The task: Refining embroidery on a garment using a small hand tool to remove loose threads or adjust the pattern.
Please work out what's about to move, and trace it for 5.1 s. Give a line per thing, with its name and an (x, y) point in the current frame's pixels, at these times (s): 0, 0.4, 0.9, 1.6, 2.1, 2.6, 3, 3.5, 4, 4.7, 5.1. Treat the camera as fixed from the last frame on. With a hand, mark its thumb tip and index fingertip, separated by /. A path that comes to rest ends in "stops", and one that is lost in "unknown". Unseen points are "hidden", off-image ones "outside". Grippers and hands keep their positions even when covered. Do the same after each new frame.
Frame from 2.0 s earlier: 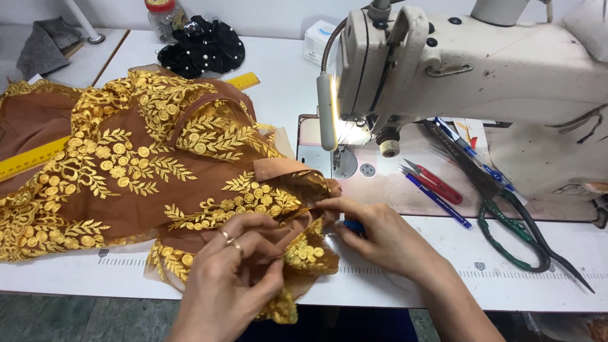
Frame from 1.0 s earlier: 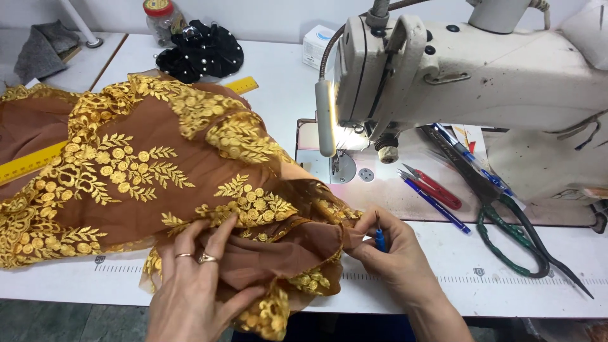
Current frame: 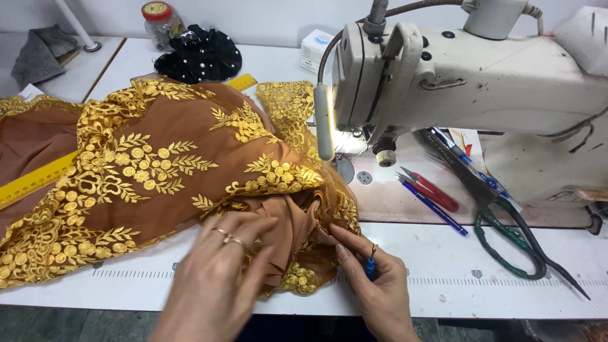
brown garment with gold embroidery: (176, 182) (176, 183) (177, 177) (186, 176) (187, 173) stops
blue-handled seam ripper: (371, 265) (397, 263) (368, 244) hidden hidden (361, 217) (363, 220) stops
left hand: (272, 252)/(273, 219) (297, 240)/(299, 237) (281, 226)/(284, 222) (332, 207)/(327, 210) (325, 199)/(320, 205) (324, 202)/(324, 208) (321, 202)/(324, 210) (321, 200)/(327, 209) (322, 207)/(325, 212) stops
right hand: (339, 248)/(331, 229) (363, 246)/(348, 228) (333, 241)/(340, 244) (372, 179)/(372, 189) (396, 180)/(399, 207) (349, 217)/(331, 213) (343, 213)/(331, 210) (343, 207)/(331, 203) (341, 210)/(337, 214) stops

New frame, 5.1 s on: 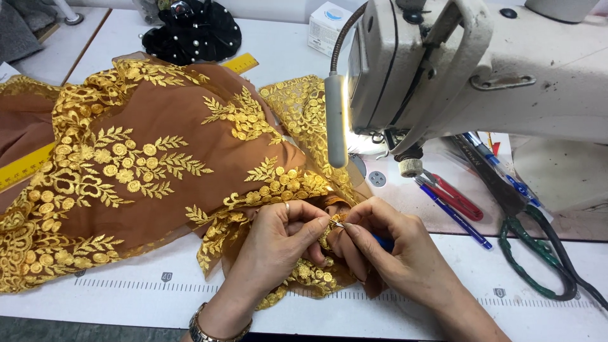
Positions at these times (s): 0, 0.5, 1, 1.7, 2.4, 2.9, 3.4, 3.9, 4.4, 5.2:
blue-handled seam ripper: (379, 240) (380, 244) hidden hidden hidden hidden (370, 242) (376, 232) (371, 229) (372, 237)
left hand: (329, 219)/(334, 225) (335, 229)/(336, 228) (332, 233)/(335, 232) (334, 226)/(337, 218) (335, 232)/(338, 232) (336, 234)/(337, 235) (333, 225)/(334, 234) (335, 229)/(332, 238) (336, 241)/(339, 241) (343, 249)/(341, 250)
right hand: (349, 228)/(346, 229) (347, 228)/(332, 217) (357, 223)/(339, 224) (363, 214)/(349, 218) (359, 220)/(346, 224) (353, 223)/(341, 227) (345, 240)/(341, 226) (340, 231)/(340, 232) (342, 230)/(352, 241) (338, 246)/(363, 254)

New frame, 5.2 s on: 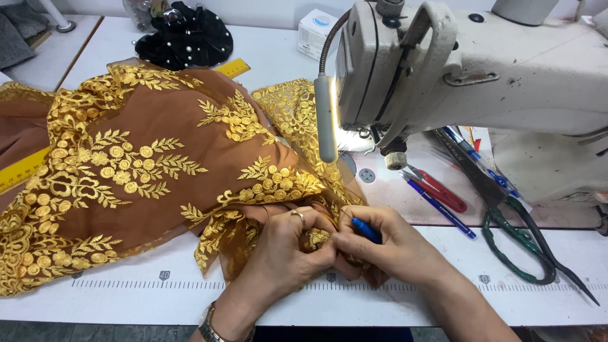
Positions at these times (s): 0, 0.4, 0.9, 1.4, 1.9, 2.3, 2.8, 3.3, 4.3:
blue-handled seam ripper: (363, 228) (366, 222) (359, 227) (372, 220) (384, 217) (403, 191) (366, 238) stops
left hand: (336, 241)/(334, 241) (330, 241)/(334, 239) (329, 245)/(333, 240) (323, 241)/(327, 234) (327, 233)/(320, 230) (319, 225)/(319, 224) (320, 225)/(321, 220) (321, 226)/(322, 221) (317, 219)/(321, 225)
right hand: (331, 237)/(354, 244) (336, 231)/(348, 236) (334, 231)/(342, 236) (345, 222)/(355, 225) (348, 225)/(352, 230) (382, 179)/(377, 192) (340, 227)/(322, 210) (338, 229)/(321, 212) (337, 232)/(321, 216)

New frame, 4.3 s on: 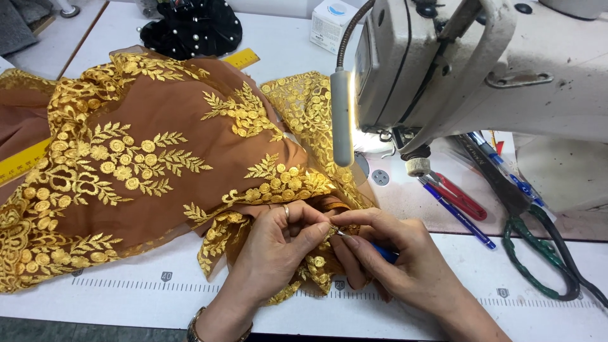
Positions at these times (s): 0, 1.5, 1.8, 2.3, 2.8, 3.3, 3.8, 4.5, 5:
blue-handled seam ripper: (379, 251) (398, 233) (405, 237) (378, 243) (402, 229) (406, 220) (396, 245) (395, 244) (387, 243)
left hand: (328, 224)/(332, 230) (331, 230)/(338, 232) (333, 230)/(337, 232) (348, 244)/(335, 240) (344, 238)/(338, 237) (338, 232)/(337, 234) (331, 228)/(342, 220) stops
right hand: (349, 240)/(332, 223) (365, 240)/(344, 210) (366, 238)/(362, 234) (354, 238)/(353, 242) (365, 232)/(365, 230) (370, 215)/(370, 215) (364, 232)/(342, 216) (362, 231)/(342, 217) (357, 230)/(340, 211)

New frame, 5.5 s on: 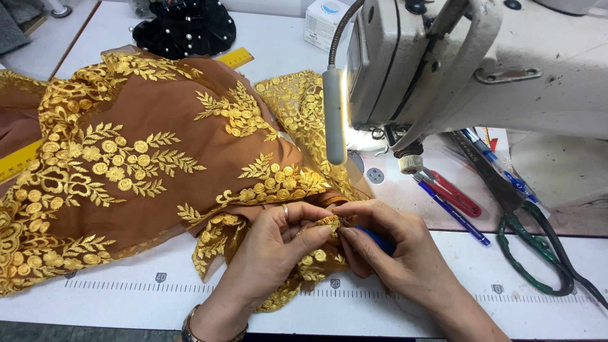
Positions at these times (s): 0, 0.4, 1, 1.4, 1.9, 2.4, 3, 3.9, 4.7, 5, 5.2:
blue-handled seam ripper: (376, 239) (378, 233) (381, 224) (384, 222) (383, 242) (381, 244) (378, 244) (377, 246) (394, 228) (400, 222) (383, 230)
left hand: (330, 228)/(337, 219) (333, 228)/(334, 227) (330, 227)/(328, 225) (328, 227)/(331, 226) (327, 227)/(332, 224) (328, 227)/(332, 224) (328, 225)/(332, 224) (329, 223)/(334, 226) (329, 227)/(333, 234) (327, 224)/(332, 227) (328, 223)/(333, 226)
right hand: (345, 231)/(329, 214) (351, 225)/(332, 221) (354, 226)/(343, 211) (357, 219)/(354, 217) (353, 230)/(335, 213) (352, 231)/(333, 214) (349, 232)/(331, 213) (347, 235)/(329, 216) (377, 208)/(362, 209) (359, 225)/(358, 217) (339, 246)/(336, 215)

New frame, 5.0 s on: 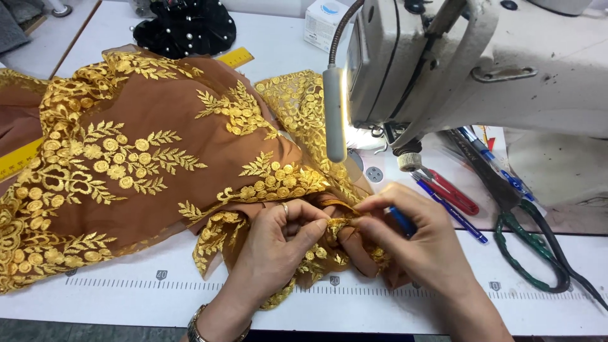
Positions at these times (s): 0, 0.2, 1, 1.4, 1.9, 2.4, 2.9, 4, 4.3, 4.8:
blue-handled seam ripper: (399, 219) (383, 228) (400, 228) (413, 214) (389, 232) (368, 247) (385, 228) (436, 199) (381, 214) (384, 244)
left hand: (327, 222)/(332, 225) (328, 221)/(333, 224) (327, 223)/(330, 232) (330, 223)/(332, 232) (335, 226)/(334, 234) (337, 240)/(337, 239) (338, 236)/(333, 237) (331, 230)/(325, 232) (336, 227)/(336, 231) (326, 216)/(336, 221)
right hand: (359, 222)/(357, 215) (339, 244)/(336, 213) (361, 229)/(358, 223) (381, 208)/(384, 212) (354, 233)/(350, 227) (353, 244)/(350, 243) (369, 231)/(366, 227) (399, 216)/(405, 206) (382, 215)/(350, 203) (352, 231)/(332, 211)

